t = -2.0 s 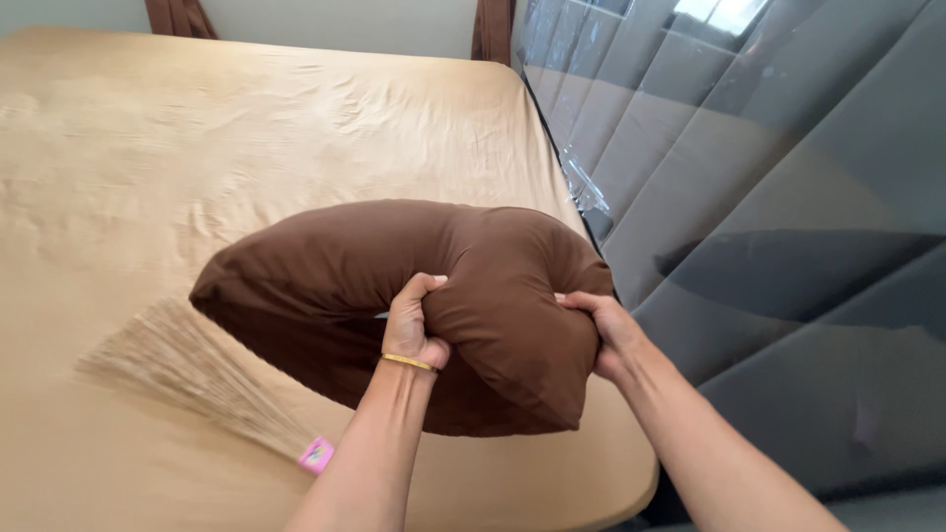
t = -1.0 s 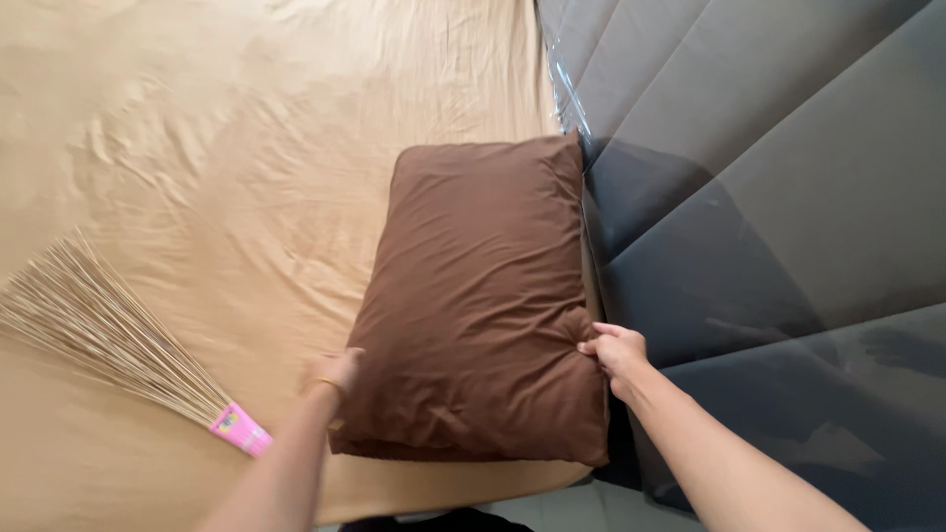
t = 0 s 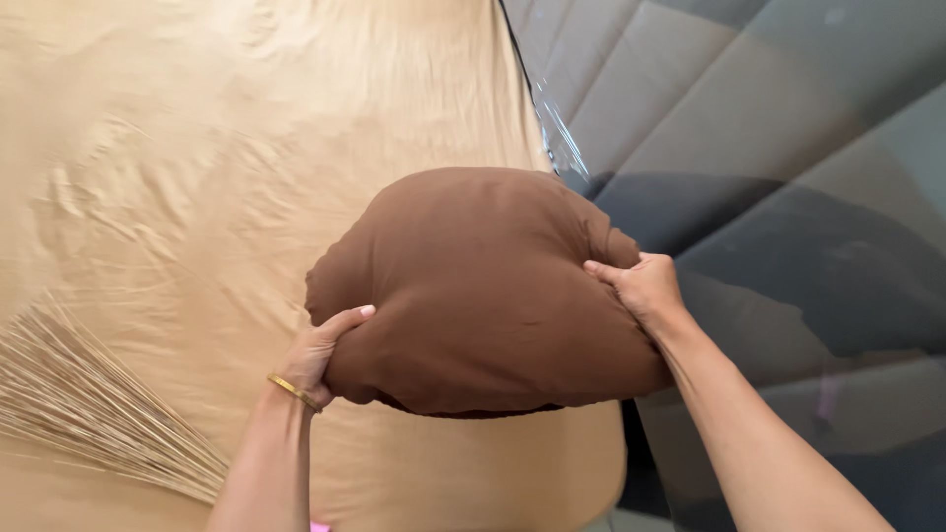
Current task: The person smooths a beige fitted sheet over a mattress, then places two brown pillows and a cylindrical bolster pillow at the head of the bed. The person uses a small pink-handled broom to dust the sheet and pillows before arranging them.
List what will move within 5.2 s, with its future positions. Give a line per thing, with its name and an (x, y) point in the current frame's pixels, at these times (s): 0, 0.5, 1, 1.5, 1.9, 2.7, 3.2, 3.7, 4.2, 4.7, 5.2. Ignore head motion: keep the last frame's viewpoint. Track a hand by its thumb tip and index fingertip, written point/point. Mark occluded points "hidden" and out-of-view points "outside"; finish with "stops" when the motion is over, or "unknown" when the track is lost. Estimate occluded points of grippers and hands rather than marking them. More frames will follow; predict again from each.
brown pillow: (480, 288) (493, 236) (495, 252) (496, 234) (477, 245) stops
left hand: (365, 308)/(380, 308) (427, 276)/(403, 295) (442, 372)/(411, 367) (470, 366)/(450, 326) (443, 380)/(424, 377) outside outside outside outside outside outside
right hand: (588, 267)/(609, 280) (587, 226)/(609, 234) (591, 315)/(605, 278) (582, 339)/(592, 296) (563, 355)/(566, 345) outside outside outside outside outside outside

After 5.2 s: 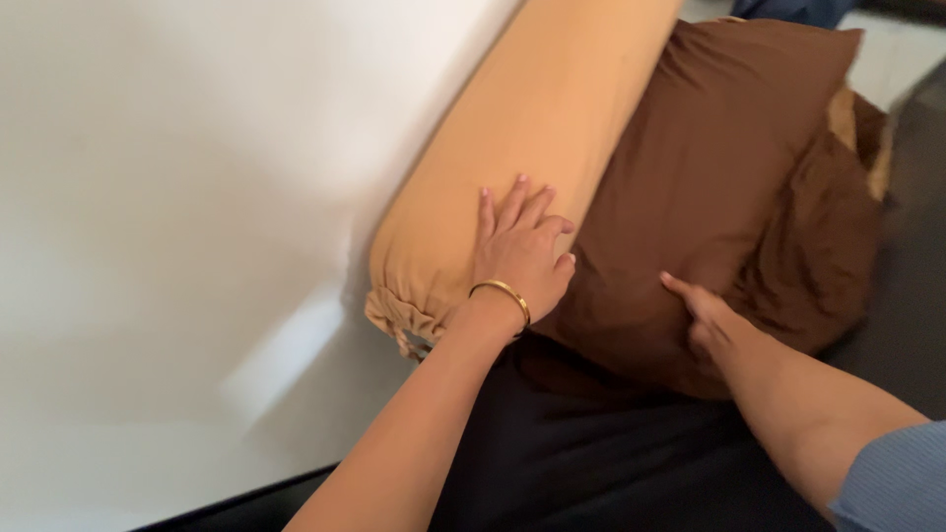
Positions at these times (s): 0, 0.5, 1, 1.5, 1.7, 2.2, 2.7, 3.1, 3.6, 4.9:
brown pillow: (702, 192) (882, 142) hidden hidden hidden hidden hidden hidden hidden hidden
tan cylindrical bolster pillow: (517, 155) (509, 152) (661, 152) stops
left hand: (570, 259)/(568, 230) (600, 287)/(570, 259) unknown
right hand: (661, 273)/(697, 309) outside unknown

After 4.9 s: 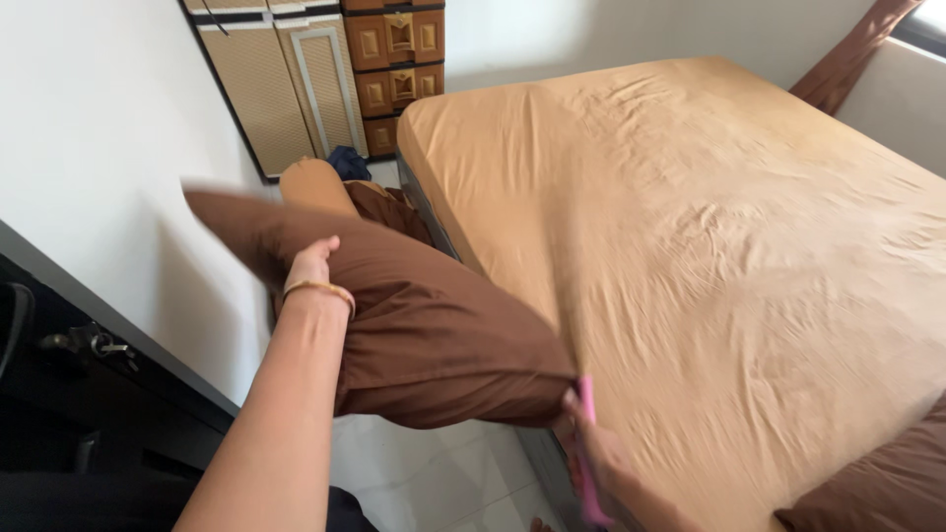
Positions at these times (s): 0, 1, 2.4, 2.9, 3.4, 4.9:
brown pillow: (406, 318) (410, 310) (365, 260) (395, 300) (445, 295) (654, 249)
pink-handled stick broom: (573, 332) (560, 150) (494, 334) (568, 296) (622, 345) (613, 392)
left hand: (336, 235)/(328, 248) (379, 365)/(300, 336) (257, 218)/(278, 230) (302, 270)/(320, 275) (358, 252)/(382, 241) (474, 210)/(514, 215)
right hand: (570, 397)/(566, 444) (501, 193)/(497, 191) (537, 394)/(557, 436) (614, 359)/(639, 374) (658, 399)/(691, 411) (819, 314)/(818, 307)

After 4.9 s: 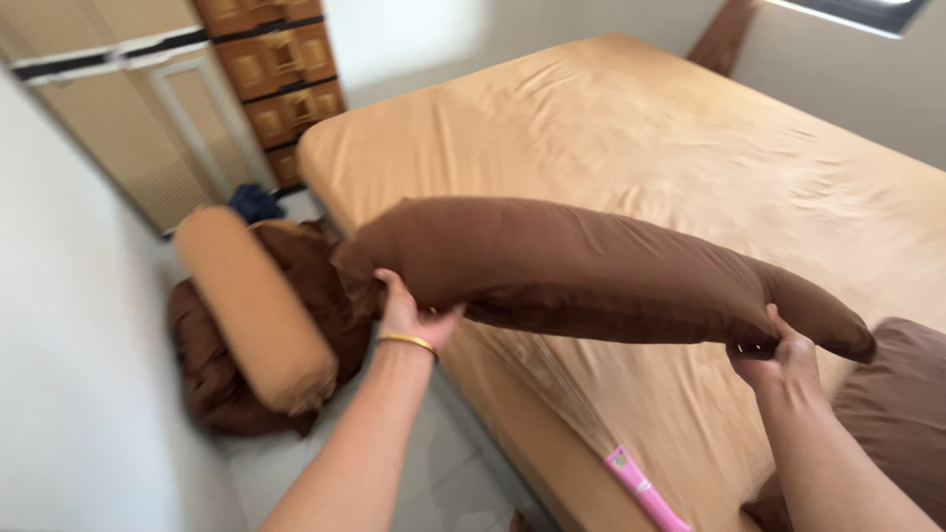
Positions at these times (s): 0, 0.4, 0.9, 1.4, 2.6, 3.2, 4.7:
brown pillow: (591, 273) (600, 336) (620, 322) (605, 335) (927, 379) outside outside
left hand: (378, 268)/(430, 260) (496, 345)/(509, 354) (497, 323)/(515, 367) (490, 235)/(505, 275) (754, 323)/(762, 323) (853, 301)/(856, 300) outside
right hand: (774, 313)/(771, 303) (667, 332)/(667, 374) (582, 319)/(581, 316) (708, 387)/(698, 377) outside outside outside

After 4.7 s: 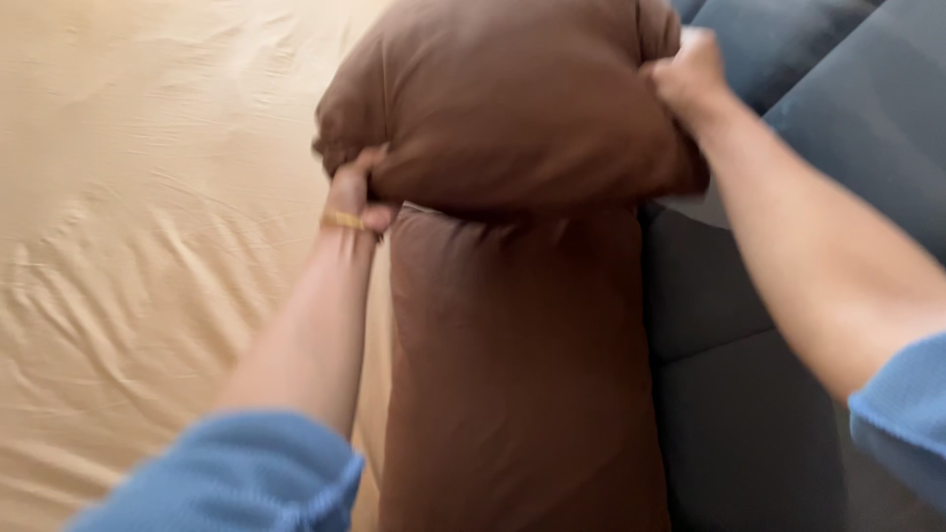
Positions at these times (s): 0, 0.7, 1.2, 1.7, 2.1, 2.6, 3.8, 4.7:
brown pillow: (510, 100) (491, 76) (491, 76) (491, 76) (491, 76) (491, 76) (491, 76) hidden
left hand: (382, 151)/(392, 152) (463, 289)/(438, 274) (439, 309)/(430, 306) outside/(254, 520) outside outside outside unknown
right hand: (640, 69)/(644, 47) (600, 251)/(637, 217) (571, 278)/(585, 247) (555, 479)/(564, 435) outside outside outside outside

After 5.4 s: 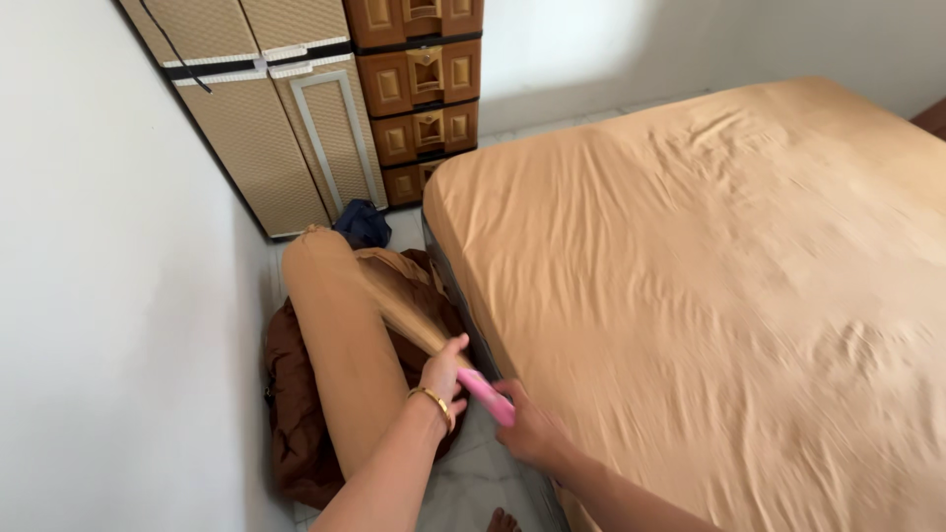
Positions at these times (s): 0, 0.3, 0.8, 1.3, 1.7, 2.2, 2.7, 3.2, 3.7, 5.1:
pink-handled stick broom: (421, 332) (623, 255) (435, 247) (639, 198) (407, 191) (551, 144) (553, 173) (541, 218) (550, 278) hidden
left hand: (463, 336)/(457, 355) (454, 289)/(447, 304) (439, 227)/(433, 252) (403, 188)/(404, 211) (393, 179)/(395, 207) (397, 160)/(400, 189) (379, 193)/(386, 220) (372, 271)/(383, 295) (361, 343)/(385, 359) (297, 463)/(317, 468)
right hand: (509, 427)/(513, 388) (602, 336)/(627, 322) (484, 334)/(489, 300) (597, 262)/(622, 262) (455, 255)/(465, 234) (527, 206)/(555, 196) (532, 246)/(560, 233) (544, 306)/(565, 281) (586, 376)/(608, 338) (401, 412)/(397, 408)

